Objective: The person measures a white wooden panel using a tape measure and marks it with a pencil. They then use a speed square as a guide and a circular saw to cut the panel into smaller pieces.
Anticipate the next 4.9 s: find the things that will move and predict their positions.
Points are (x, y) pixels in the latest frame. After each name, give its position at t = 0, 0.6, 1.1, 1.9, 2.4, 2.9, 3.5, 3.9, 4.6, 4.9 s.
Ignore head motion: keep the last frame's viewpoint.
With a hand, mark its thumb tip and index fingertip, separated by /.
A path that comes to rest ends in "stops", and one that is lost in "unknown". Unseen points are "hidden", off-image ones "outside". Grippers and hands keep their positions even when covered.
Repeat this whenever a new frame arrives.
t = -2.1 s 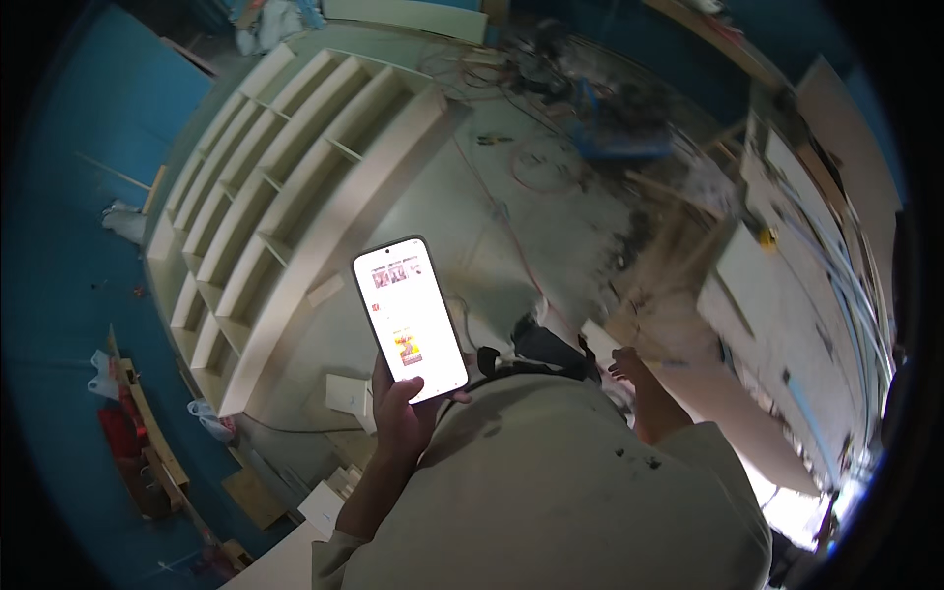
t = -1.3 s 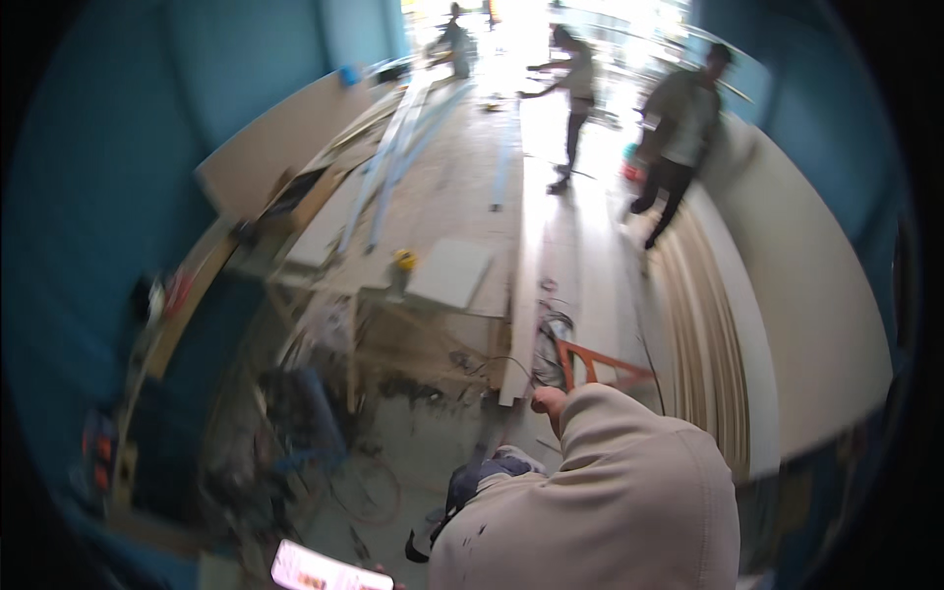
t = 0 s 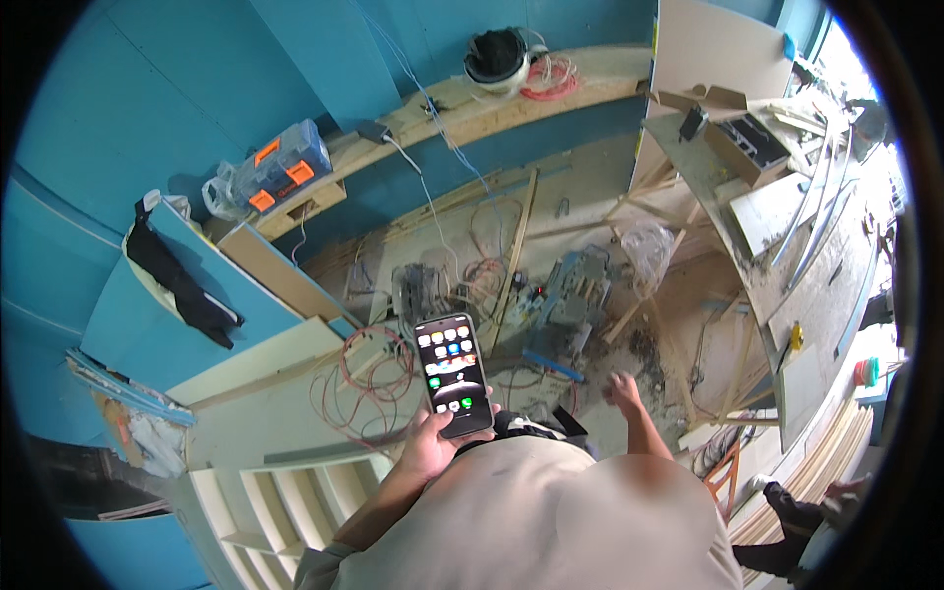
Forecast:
black smartphone: (453, 376) (377, 199) (451, 244) (364, 230) (373, 267) (369, 267) (363, 266) (354, 283) (353, 292) (355, 284)
pale wooden pencil: hidden hidden hidden hidden hidden hidden (370, 155) (370, 164) (369, 181) (366, 183)
left hand: (448, 412)/(465, 384) (345, 205)/(389, 207) (450, 223)/(482, 247) (358, 229)/(381, 231) (357, 259)/(373, 263) (369, 245)/(395, 249) (362, 257)/(389, 262) (350, 266)/(377, 272) (345, 269)/(377, 274) (349, 261)/(379, 267)
right hand: (610, 381)/(609, 387) (556, 451)/(559, 459) (537, 459)/(537, 468) (442, 244)/(448, 222) (369, 169)/(375, 163) (369, 171)/(372, 167) (342, 188)/(349, 177) (332, 198)/(336, 180) (347, 224)/(351, 210) (361, 233)/(368, 217)

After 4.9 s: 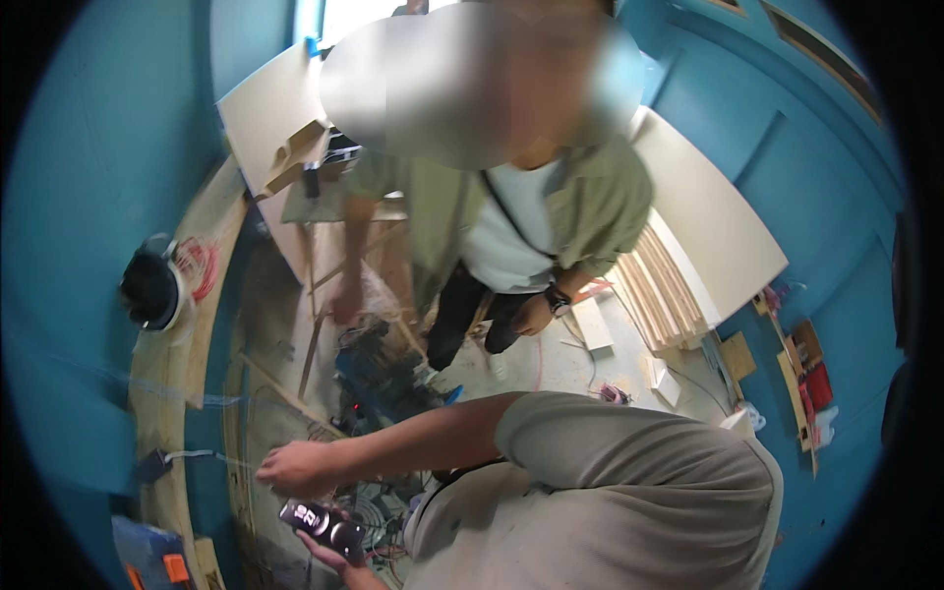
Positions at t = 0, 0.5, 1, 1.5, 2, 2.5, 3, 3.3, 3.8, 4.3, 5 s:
black smartphone: (322, 527) (324, 526) (344, 496) (378, 489) (311, 500) (164, 512) (159, 509) (159, 509) hidden hidden hidden
white helmet with black lining and clear visor: (153, 283) (153, 283) (153, 283) (153, 283) (153, 283) (153, 283) (153, 283) (154, 292) (214, 280) (526, 311) (601, 281)
pale wooden pencil: (236, 462) (405, 443) (415, 444) (424, 446) hidden hidden hidden hidden hidden hidden hidden
left hand: (293, 528)/(306, 504) (300, 529)/(324, 507) (310, 492)/(342, 477) (359, 479)/(387, 473) (308, 501)/(319, 483) (171, 514)/(180, 509) (221, 380)/(229, 382) (169, 339)/(183, 337) (241, 345)/(246, 341) (486, 353)/(488, 360) (600, 308)/(595, 316)
right hand: (285, 489)/(270, 477) (415, 439)/(411, 434) (414, 455)/(409, 450) (435, 435)/(428, 436) (484, 412)/(479, 413) (549, 412)/(547, 414) (561, 434)/(559, 435) (608, 494)/(607, 494) (580, 495)/(577, 497) (566, 442)/(562, 444) (581, 489)/(577, 491)

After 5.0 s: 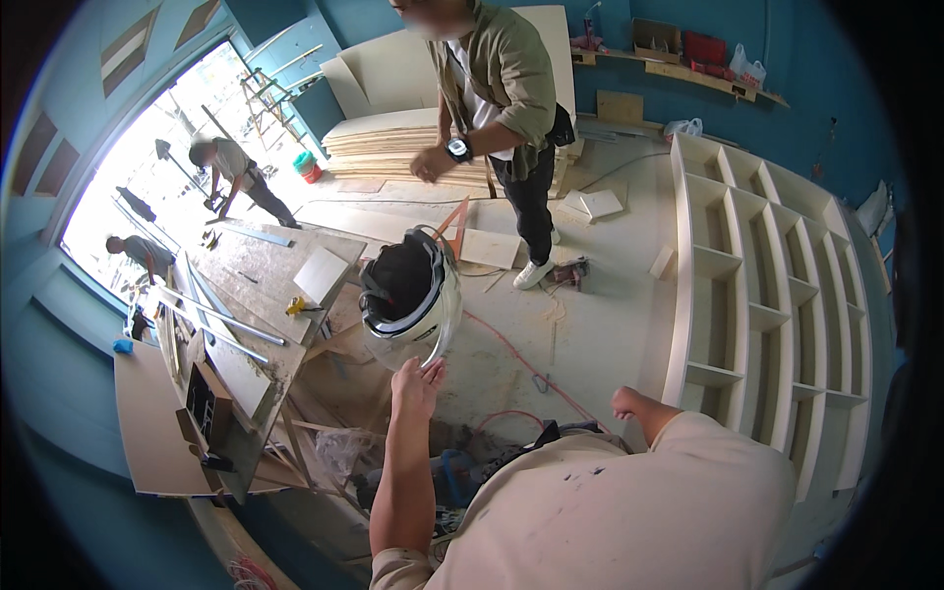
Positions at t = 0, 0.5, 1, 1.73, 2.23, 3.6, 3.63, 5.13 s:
white helmet with black lining and clear visor: (409, 295) (405, 311) (419, 283) (419, 161) stops
pale wooden pencil: hidden (466, 307) (521, 274) (557, 206) (465, 153) (378, 171) (378, 174) (322, 269)
left hand: (412, 357)/(421, 359) (416, 366)/(424, 372) (427, 337)/(438, 347) (474, 553)/(470, 556) (468, 429)/(470, 427) (475, 442)/(478, 444) (469, 442)/(472, 444) (279, 293)/(287, 289)
right hand: (614, 407)/(612, 413) (459, 313)/(450, 300) (516, 280)/(506, 265) (547, 205)/(538, 198) (460, 156)/(454, 150) (376, 175)/(372, 173) (375, 177)/(372, 175) (315, 270)/(317, 272)

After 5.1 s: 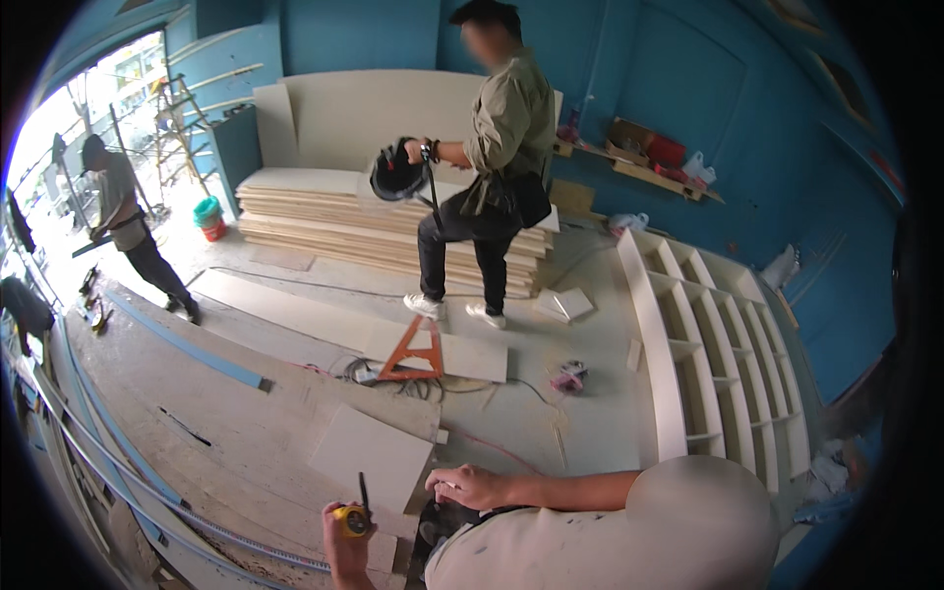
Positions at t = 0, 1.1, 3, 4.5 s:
yellow tape measure: (351, 519) (444, 516) (478, 457) (607, 396)
pale wooden pencil: (447, 484) hidden (462, 438) hidden
left hand: (336, 519)/(334, 501) (456, 507)/(446, 507) unknown
right hand: (436, 489)/(431, 486) (532, 340)/(527, 340) (472, 448)/(461, 458) (623, 389)/(621, 388)

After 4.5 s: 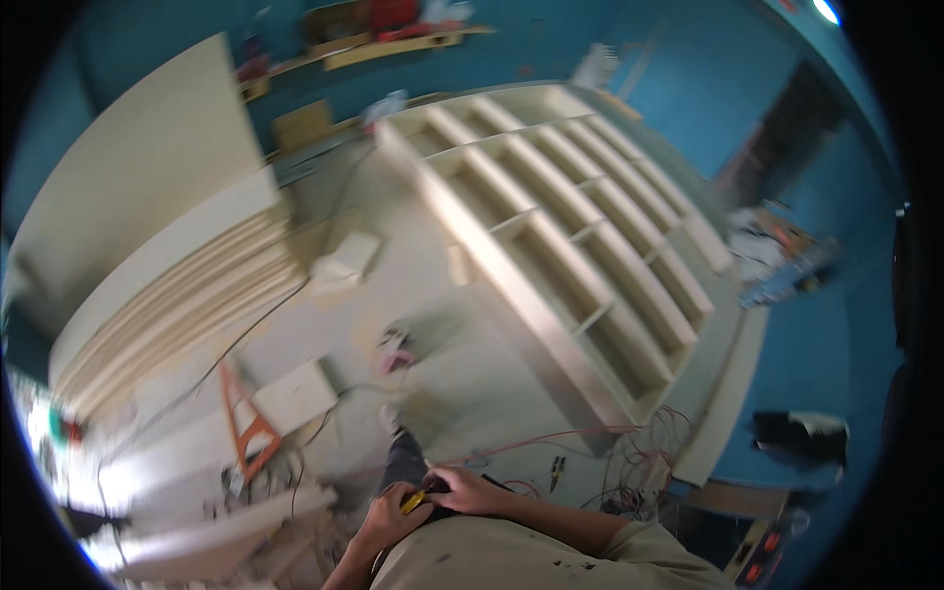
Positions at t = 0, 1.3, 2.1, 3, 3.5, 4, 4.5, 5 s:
yellow tape measure: (413, 501) (451, 379) hidden (388, 262) (440, 192) (503, 206) (587, 221) (579, 286)
pale wooden pencil: hidden hidden hidden hidden hidden (552, 360) (578, 356) hidden
left hand: (428, 507)/(415, 492) (462, 378)/(458, 379) (423, 393)/(423, 395) (402, 257)/(399, 266) (457, 196)/(449, 200) (518, 215)/(508, 217) (599, 230)/(593, 231) (585, 301)/(577, 295)
right hand: (427, 496)/(426, 485) (485, 254)/(486, 252) (497, 245)/(494, 247) (570, 285)/(566, 292) (558, 272)/(553, 276) (572, 363)/(567, 365) (595, 358)/(588, 361) (565, 326)/(561, 329)

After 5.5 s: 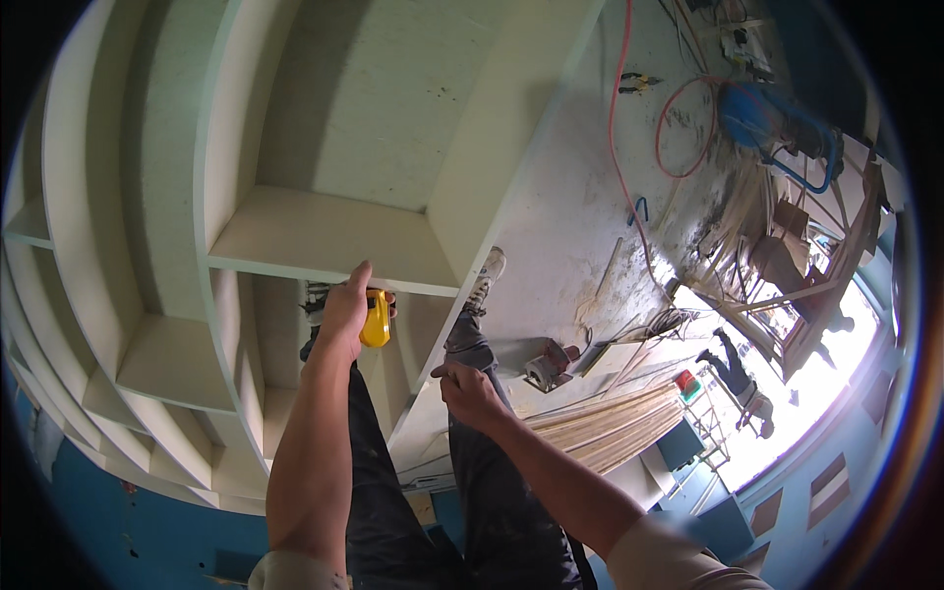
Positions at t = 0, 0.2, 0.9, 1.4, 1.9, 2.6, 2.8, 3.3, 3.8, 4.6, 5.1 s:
yellow tape measure: (375, 317) (375, 318) (374, 326) (375, 335) (518, 517) hidden outside outside (360, 525) hidden hidden
left hand: (366, 262)/(379, 285) (364, 264)/(381, 285) (363, 270)/(373, 294) (377, 290)/(387, 309) (521, 503)/(510, 472) unknown
right hand: (447, 378)/(436, 372) (454, 376)/(446, 374) (380, 227)/(382, 223) (387, 230)/(387, 210) (529, 534)/(515, 520) unknown

